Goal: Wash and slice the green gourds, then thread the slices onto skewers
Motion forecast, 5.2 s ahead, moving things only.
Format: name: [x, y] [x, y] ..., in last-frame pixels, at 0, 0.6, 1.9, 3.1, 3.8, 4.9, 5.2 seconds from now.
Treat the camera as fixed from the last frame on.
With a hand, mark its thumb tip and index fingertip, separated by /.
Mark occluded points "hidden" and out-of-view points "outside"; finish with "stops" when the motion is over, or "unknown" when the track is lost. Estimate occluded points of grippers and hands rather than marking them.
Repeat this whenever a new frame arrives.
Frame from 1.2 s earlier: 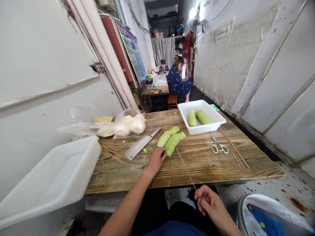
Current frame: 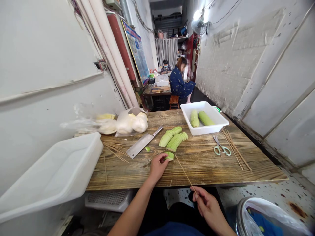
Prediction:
bamboo skewer: [185, 174] [177, 177] [187, 196] [187, 193] [188, 194] stops
half-moon green gourd slice: [168, 157] [164, 152] [162, 151] [167, 152] [167, 152] [168, 153] [165, 154]
left hand: [168, 159]/[169, 156] [161, 151]/[162, 150] [161, 152]/[159, 149] [165, 153]/[164, 152] [166, 153]/[165, 153] [166, 154]/[165, 153] [163, 153]/[163, 153]
right hand: [193, 193]/[188, 188] [185, 193]/[180, 184] [191, 176]/[189, 172] [180, 182]/[175, 175] [180, 181]/[175, 175] [179, 181]/[173, 176] [179, 181]/[172, 177]

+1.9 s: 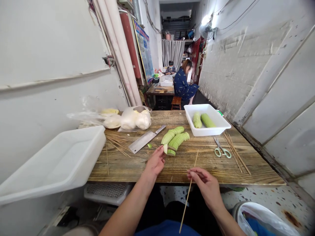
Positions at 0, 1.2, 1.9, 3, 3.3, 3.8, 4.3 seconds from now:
bamboo skewer: [189, 191] [189, 189] [189, 191] [188, 193] [188, 192] [183, 197] [183, 198]
half-moon green gourd slice: [165, 149] [170, 149] [171, 149] [171, 150] [168, 151] [164, 155] [166, 156]
left hand: [164, 149]/[163, 147] [168, 151]/[167, 150] [169, 150]/[168, 150] [170, 151]/[168, 150] [166, 150]/[166, 150] [162, 155]/[162, 154] [164, 156]/[164, 156]
right hand: [193, 173]/[191, 170] [182, 178]/[177, 172] [182, 178]/[177, 172] [181, 178]/[176, 173] [181, 178]/[174, 174] [177, 181]/[171, 178] [177, 182]/[171, 179]

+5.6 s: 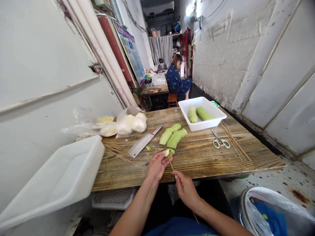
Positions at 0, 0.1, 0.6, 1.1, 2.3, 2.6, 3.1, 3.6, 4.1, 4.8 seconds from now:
bamboo skewer: [183, 189] [183, 189] [186, 178] [188, 175] [191, 174] [191, 174] [192, 175] [191, 175] [186, 185] [184, 181]
half-moon green gourd slice: [167, 153] [168, 153] [175, 156] [181, 160] [184, 159] [184, 159] [185, 160] [185, 160] [176, 167] [176, 168]
half-moon green gourd slice: hidden hidden hidden hidden [172, 152] [172, 153] [168, 154] [165, 153] [165, 150] [164, 147]
left hand: [166, 153]/[165, 153] [167, 153]/[166, 154] [173, 155]/[172, 156] [174, 156]/[173, 156] [174, 155]/[173, 151] [173, 155]/[174, 148] [169, 157]/[170, 146] [168, 156]/[166, 145] [161, 148]/[165, 144] [161, 146]/[163, 141]
right hand: [176, 176]/[170, 175] [177, 175]/[171, 175] [178, 166]/[176, 173] [183, 165]/[180, 170] [186, 165]/[183, 168] [186, 165]/[183, 168] [187, 165]/[183, 169] [186, 165]/[183, 169] [179, 173]/[176, 179] [179, 173]/[176, 179]

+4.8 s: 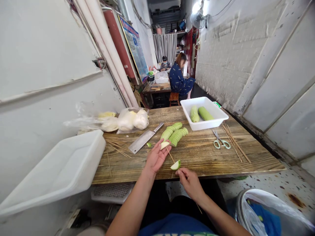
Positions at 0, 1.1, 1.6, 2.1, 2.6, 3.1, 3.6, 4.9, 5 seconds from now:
bamboo skewer: [183, 178] [185, 182] [185, 181] [185, 180] [184, 181] [185, 173] [189, 173] stops
half-moon green gourd slice: [176, 165] [176, 167] [177, 166] [178, 166] [176, 166] [181, 158] stops
half-moon green gourd slice: [164, 145] [163, 147] [163, 147] [165, 144] [165, 146] [162, 151] [159, 151] stops
left hand: [162, 144]/[164, 139] [159, 144]/[164, 142] [162, 146]/[165, 142] [166, 148]/[163, 145] [166, 148]/[163, 147] [162, 150]/[161, 145] [159, 151]/[158, 146] [162, 152]/[157, 148] [163, 152]/[158, 149]
right hand: [179, 171]/[175, 176] [180, 172]/[177, 178] [180, 172]/[177, 177] [181, 172]/[177, 177] [179, 172]/[176, 176] [182, 168]/[179, 166] [186, 165]/[182, 163] stops

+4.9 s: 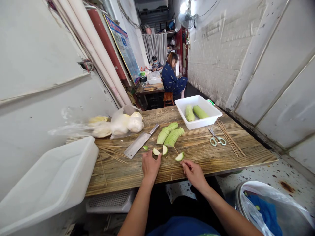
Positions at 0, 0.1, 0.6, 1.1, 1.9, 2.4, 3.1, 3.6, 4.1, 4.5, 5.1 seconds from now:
bamboo skewer: [188, 171] [187, 171] [187, 172] [181, 181] [182, 181] [182, 181] [184, 182] [188, 177] [185, 181] stops
half-moon green gourd slice: [180, 157] [179, 157] [179, 158] [172, 168] [172, 168] stops
half-moon green gourd slice: [157, 152] [157, 152] [157, 149] [158, 149] [160, 149] [161, 149] [166, 152] [160, 157] [155, 149] [160, 148] [160, 149]
left hand: [160, 154]/[154, 151] [160, 154]/[155, 151] [158, 150]/[156, 147] [156, 150]/[156, 148] [158, 149]/[158, 148] [160, 149]/[159, 149] [164, 151]/[163, 152] [166, 156]/[165, 156] [154, 147]/[153, 148] [160, 151]/[159, 149] [160, 151]/[159, 149]
right hand: [183, 163]/[180, 164] [183, 164]/[179, 164] [183, 165]/[179, 165] [176, 174]/[173, 178] [177, 174]/[172, 177] [178, 174]/[173, 178] [179, 174]/[176, 181] [181, 173]/[180, 182] [181, 176]/[176, 178] stops

